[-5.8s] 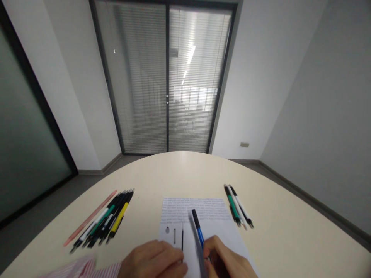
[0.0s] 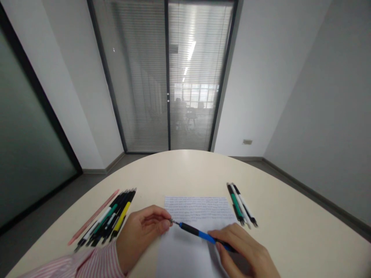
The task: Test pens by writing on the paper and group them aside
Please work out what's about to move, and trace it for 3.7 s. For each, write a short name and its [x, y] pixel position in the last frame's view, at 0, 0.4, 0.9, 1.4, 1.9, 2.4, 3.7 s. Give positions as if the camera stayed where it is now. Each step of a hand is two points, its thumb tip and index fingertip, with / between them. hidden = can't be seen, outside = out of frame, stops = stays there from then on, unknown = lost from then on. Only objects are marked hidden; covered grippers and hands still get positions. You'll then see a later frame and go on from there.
blue pen with black grip: [204, 236] [204, 236] [202, 241] [204, 245] [205, 253] [209, 261] [207, 250]
silver tip cone of blue pen: [171, 222] [172, 224] [174, 236] [177, 242] [178, 249] [180, 255] [176, 242]
left hand: [172, 224]/[170, 221] [173, 227]/[172, 225] [174, 240]/[173, 237] [174, 245]/[177, 241] [175, 253]/[178, 252] [177, 257]/[179, 260] [175, 247]/[175, 248]
right hand: [219, 246]/[208, 239] [220, 246]/[208, 239] [219, 247]/[209, 239] [214, 250]/[208, 257] [211, 261]/[208, 262] [207, 264]/[208, 266] [215, 243]/[222, 268]

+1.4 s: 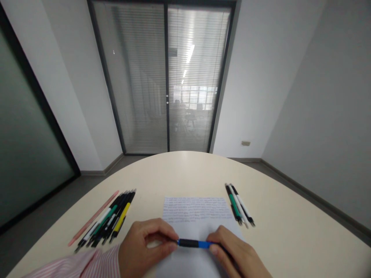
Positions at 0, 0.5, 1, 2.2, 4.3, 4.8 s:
blue pen with black grip: [203, 244] [204, 252] [208, 259] [205, 249] [216, 214] [216, 209]
silver tip cone of blue pen: [177, 242] [178, 248] [180, 254] [175, 242] hidden hidden
left hand: [174, 244]/[177, 241] [174, 252]/[178, 251] [176, 256]/[178, 259] [174, 246]/[174, 247] outside outside
right hand: [213, 248]/[207, 255] [210, 259]/[207, 260] [206, 262]/[207, 264] [213, 241]/[220, 266] [195, 208]/[198, 209] [194, 212]/[202, 218]

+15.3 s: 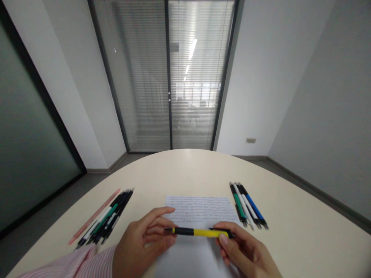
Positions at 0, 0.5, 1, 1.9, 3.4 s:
yellow pen with black grip: [201, 232] [202, 232] [207, 226] [205, 228] [211, 233]
silver tip cone of yellow pen: [170, 230] [172, 230] [171, 233] [170, 238] [170, 238]
left hand: [174, 236]/[173, 218] [172, 230]/[163, 234] [166, 223]/[165, 224] [166, 241]/[175, 219] [154, 223]/[156, 231]

